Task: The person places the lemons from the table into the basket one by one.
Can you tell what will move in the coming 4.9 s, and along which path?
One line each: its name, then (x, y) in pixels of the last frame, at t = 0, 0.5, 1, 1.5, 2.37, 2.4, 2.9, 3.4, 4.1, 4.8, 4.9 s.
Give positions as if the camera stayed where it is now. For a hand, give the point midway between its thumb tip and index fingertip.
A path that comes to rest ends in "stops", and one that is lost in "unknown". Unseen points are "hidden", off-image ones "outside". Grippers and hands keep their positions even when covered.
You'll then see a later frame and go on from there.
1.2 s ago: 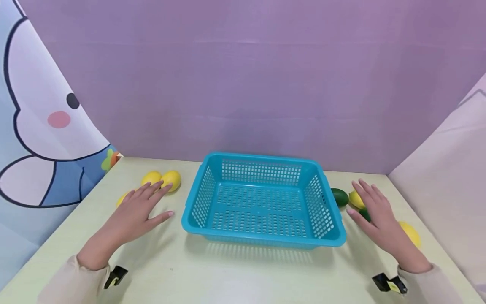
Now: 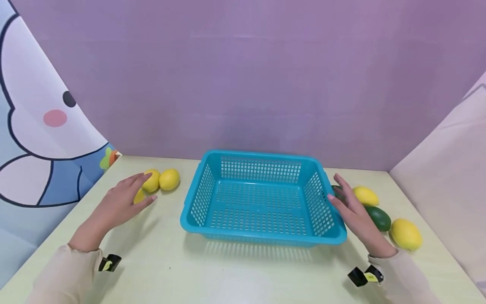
yellow lemon: (135, 197) (135, 197) (135, 197) (133, 200) (135, 197) (135, 197) (133, 200) (132, 195) (144, 191) (159, 179) (162, 176)
left hand: (151, 187) (141, 188) (138, 188) (138, 189) (138, 196) (138, 196) (136, 201) (137, 195) (149, 190) (165, 176) (167, 175)

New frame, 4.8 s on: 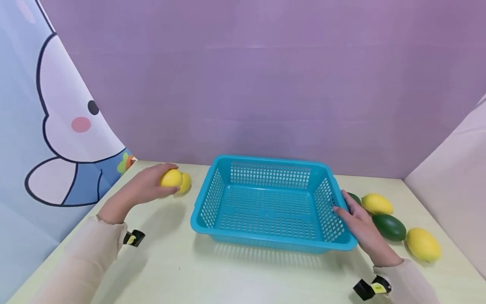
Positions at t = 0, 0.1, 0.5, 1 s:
yellow lemon: (171, 179) (175, 176) (189, 164) (214, 152)
left hand: (177, 179) (179, 178) (194, 165) (220, 155)

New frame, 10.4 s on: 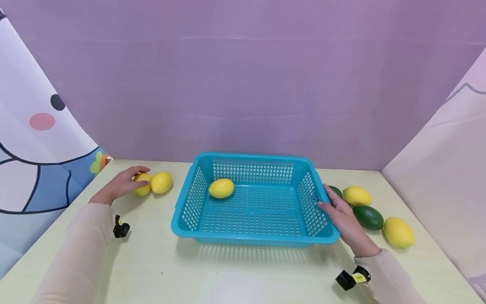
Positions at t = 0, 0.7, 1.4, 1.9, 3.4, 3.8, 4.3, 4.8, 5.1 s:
yellow lemon: (142, 184) (144, 182) (143, 184) (140, 184) (138, 171) (143, 168) (152, 166) (160, 164) (166, 162)
left hand: (148, 176) (149, 183) (148, 184) (146, 184) (144, 172) (149, 169) (157, 166) (165, 165) (171, 163)

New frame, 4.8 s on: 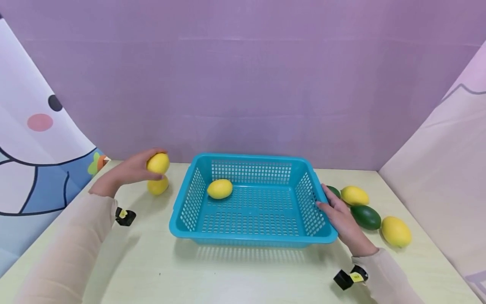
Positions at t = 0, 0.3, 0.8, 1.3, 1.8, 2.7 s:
yellow lemon: (158, 165) (164, 163) (173, 162) (181, 161) (189, 159) (204, 155)
left hand: (163, 165) (169, 164) (180, 163) (187, 163) (196, 162) (211, 158)

